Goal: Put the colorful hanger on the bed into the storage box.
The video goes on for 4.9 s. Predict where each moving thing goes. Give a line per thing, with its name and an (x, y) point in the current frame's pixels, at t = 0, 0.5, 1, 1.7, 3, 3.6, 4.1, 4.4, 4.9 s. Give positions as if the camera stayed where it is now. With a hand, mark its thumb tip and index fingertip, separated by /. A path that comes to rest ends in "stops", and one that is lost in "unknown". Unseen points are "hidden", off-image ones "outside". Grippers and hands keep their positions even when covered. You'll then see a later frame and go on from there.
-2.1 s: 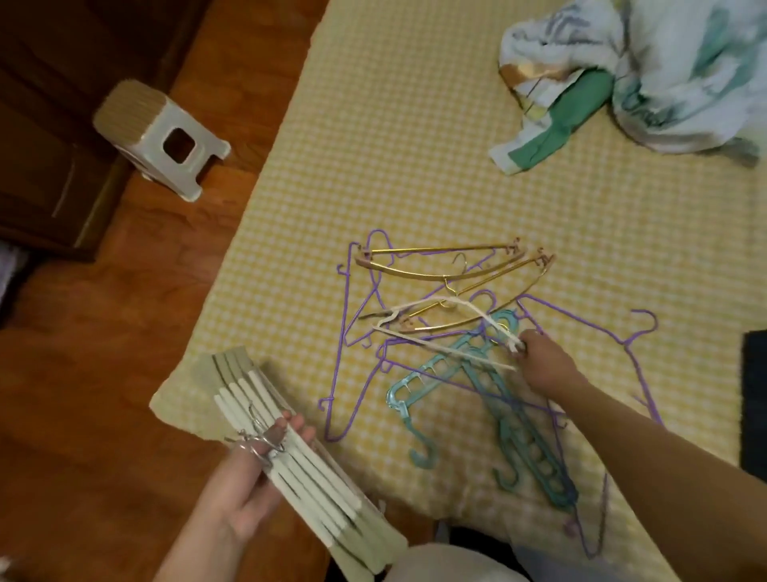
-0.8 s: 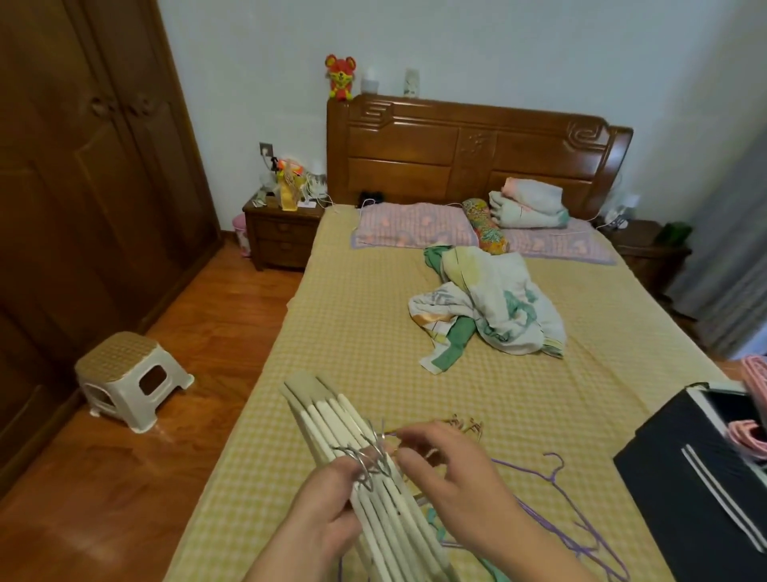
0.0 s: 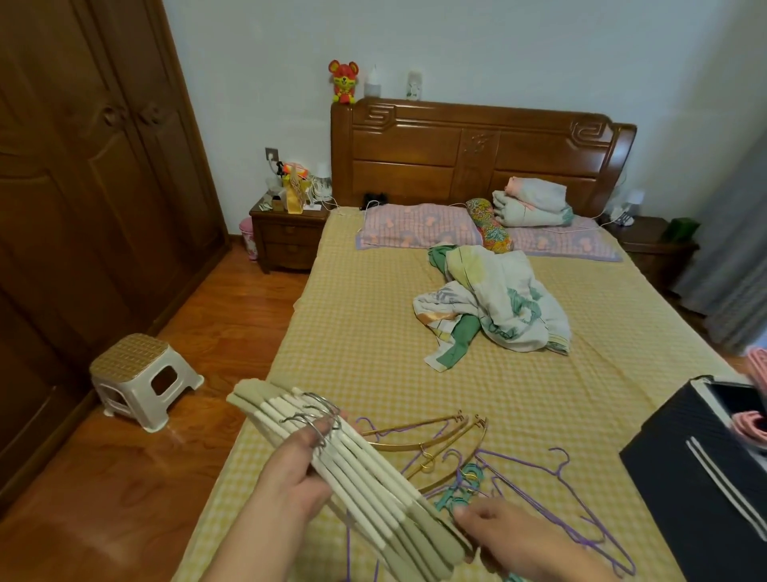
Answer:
bunch of white hangers with grey-green ends: (348, 474) (345, 468) (363, 476) (505, 532) (649, 542) (667, 551) stops
purple wire hanger: (557, 498) (557, 498) (557, 498) (557, 498) (557, 498) (557, 498) (555, 475) (519, 454) (383, 530)
left hand: (344, 423)/(351, 418) (329, 415)/(339, 411) (387, 456)/(402, 456) (551, 529)/(565, 525) (673, 503)/(657, 530) (515, 540)/(521, 546) (450, 524)/(458, 528) (480, 473)/(493, 478) (388, 498)/(395, 500)
right hand: (452, 501)/(464, 548) (456, 493)/(473, 505) (384, 539)/(403, 433) outside/(548, 526) (687, 564)/(705, 549) (593, 529)/(596, 506) (585, 485)/(580, 481) (532, 490)/(525, 470) (500, 511)/(500, 510)

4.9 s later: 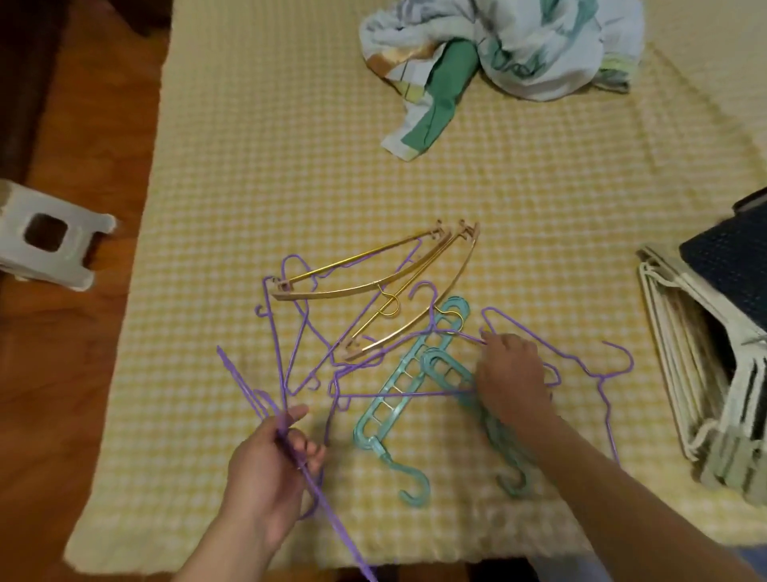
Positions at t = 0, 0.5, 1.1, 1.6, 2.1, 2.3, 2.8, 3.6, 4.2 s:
purple wire hanger: (294, 456) (292, 472) (345, 400) (353, 451) (365, 448) (370, 449) (361, 426) (311, 430) (163, 512)
purple wire hanger: (437, 366) (445, 394) (370, 407) hidden hidden hidden hidden hidden hidden
purple wire hanger: (573, 384) (573, 384) (573, 384) (566, 401) (556, 406) (560, 405) (601, 377) (316, 423) hidden
left hand: (294, 415)/(313, 406) (281, 428)/(296, 411) (355, 370)/(381, 363) (365, 419)/(383, 413) (378, 411)/(393, 400) (382, 411)/(397, 400) (372, 384)/(385, 374) (316, 410)/(335, 394) (128, 473)/(142, 467)
right hand: (486, 371)/(487, 363) (490, 390)/(494, 399) (406, 453)/(401, 463) (598, 425)/(605, 413) (601, 397)/(604, 394) (580, 395)/(590, 394) (613, 369)/(591, 362) (352, 466)/(327, 452) (313, 428)/(321, 423)

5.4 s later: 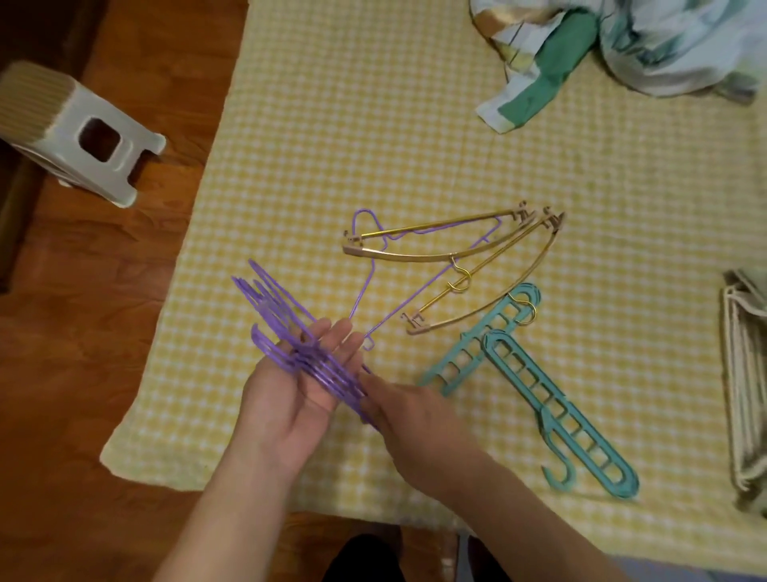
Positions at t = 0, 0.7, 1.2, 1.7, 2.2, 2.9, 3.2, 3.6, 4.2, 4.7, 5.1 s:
purple wire hanger: (314, 360) (243, 454) (230, 363) (288, 205) (409, 204) (406, 292) (450, 324) (446, 322) (519, 369) (650, 410) (668, 417)
purple wire hanger: (407, 266) (398, 291) (357, 339) (722, 165) (489, 186) hidden hidden hidden hidden hidden hidden
left hand: (312, 323)/(340, 318) (191, 410)/(196, 409) (86, 313)/(113, 301) outside unknown
right hand: (369, 402)/(355, 385) (338, 357)/(363, 357) (319, 273)/(363, 274) unknown

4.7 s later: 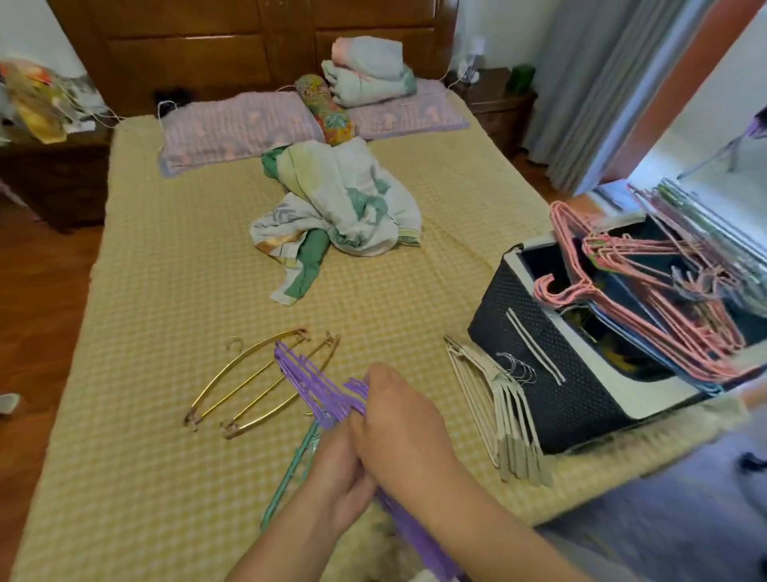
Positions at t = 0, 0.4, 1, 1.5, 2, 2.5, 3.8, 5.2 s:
purple wire hanger: (360, 444) (408, 441) (451, 418) (458, 411) (471, 404) (477, 400) stops
gold metal hanger: (242, 372) (242, 372) (242, 372) (242, 372) (242, 372) (242, 372) (259, 390) (312, 483)
gold metal hanger: (282, 390) (282, 390) (282, 390) (282, 390) (282, 390) (282, 390) (332, 425) (318, 497)
left hand: (389, 422)/(396, 411) (457, 405)/(467, 407) (332, 534)/(339, 538) (338, 535)/(347, 542) (315, 513)/(323, 519) (233, 455)/(233, 457) (237, 434)/(237, 435) (270, 525)/(293, 522)
right hand: (359, 403)/(364, 381) (469, 389)/(470, 392) (475, 376)/(472, 373) (500, 362)/(504, 353) (485, 376)/(495, 344) (340, 417)/(341, 416) (327, 404)/(325, 408) (358, 483)/(355, 471)

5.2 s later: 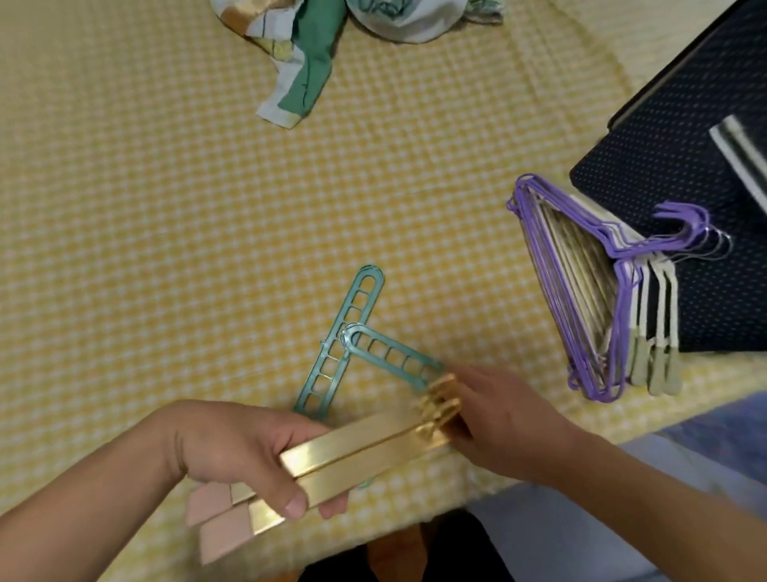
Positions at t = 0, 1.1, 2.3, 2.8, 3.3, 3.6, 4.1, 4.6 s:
gold metal hanger: (372, 438) (418, 349) (547, 287) stops
gold metal hanger: (383, 458) (432, 344) (557, 285) stops
teal multi-slot hanger: (338, 346) (338, 346) (338, 346) (332, 340) (300, 310) (269, 282) (272, 315) (266, 264)
teal multi-slot hanger: (401, 358) (401, 358) (401, 358) (423, 347) (430, 281) (436, 272) (398, 269) (376, 351)
left hand: (304, 506)/(340, 489) (438, 328)/(445, 324) (334, 405)/(303, 379) (322, 409)/(297, 402) (318, 427)/(304, 389) (304, 396)/(288, 368) (288, 364)/(287, 370) (306, 347)/(312, 329)
right hand: (440, 421)/(433, 400) (448, 410)/(467, 328) (458, 387)/(464, 343) (449, 403)/(468, 364) (470, 347)/(467, 334) (487, 313)/(484, 294) (445, 292)/(432, 254) (405, 354)/(388, 323)

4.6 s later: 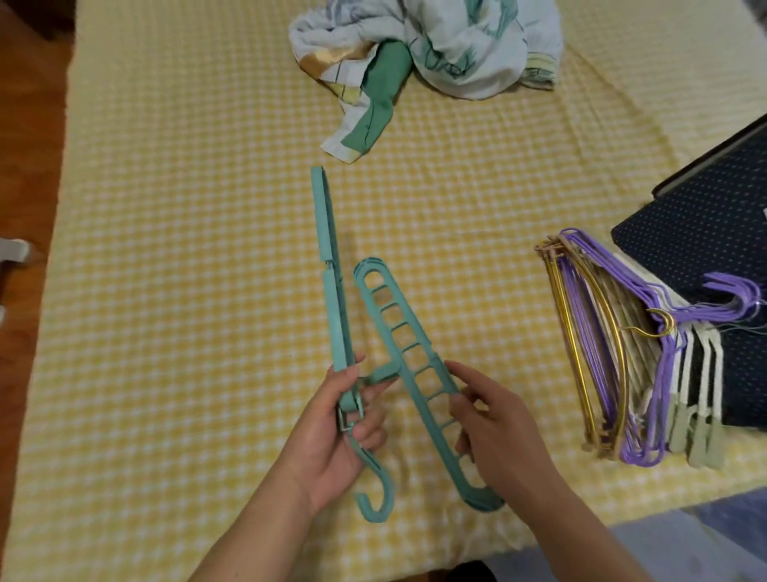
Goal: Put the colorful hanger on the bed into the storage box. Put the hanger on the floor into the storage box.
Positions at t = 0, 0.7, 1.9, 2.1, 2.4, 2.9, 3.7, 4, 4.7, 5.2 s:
teal multi-slot hanger: (336, 288) (340, 322) (355, 255) (386, 262) (369, 271) (369, 303) (514, 337) (509, 315) stops
teal multi-slot hanger: (425, 384) (462, 410) (476, 470) (488, 468) (499, 464) (515, 307) (522, 347) (531, 355) (530, 315) (530, 315)
left hand: (369, 372)/(370, 355) (325, 361)/(362, 375) (349, 300)/(371, 318) (370, 304)/(385, 320) (383, 303)/(384, 323) (390, 350)/(381, 354) (534, 438)/(520, 439) (461, 497)/(444, 471) unknown
right hand: (457, 390)/(442, 358) (481, 420)/(472, 391) (525, 496)/(499, 458) (543, 487)/(516, 453) (547, 486)/(527, 454) (554, 346)/(554, 313) (556, 422)/(550, 383) (577, 480)/(561, 436) outside outside

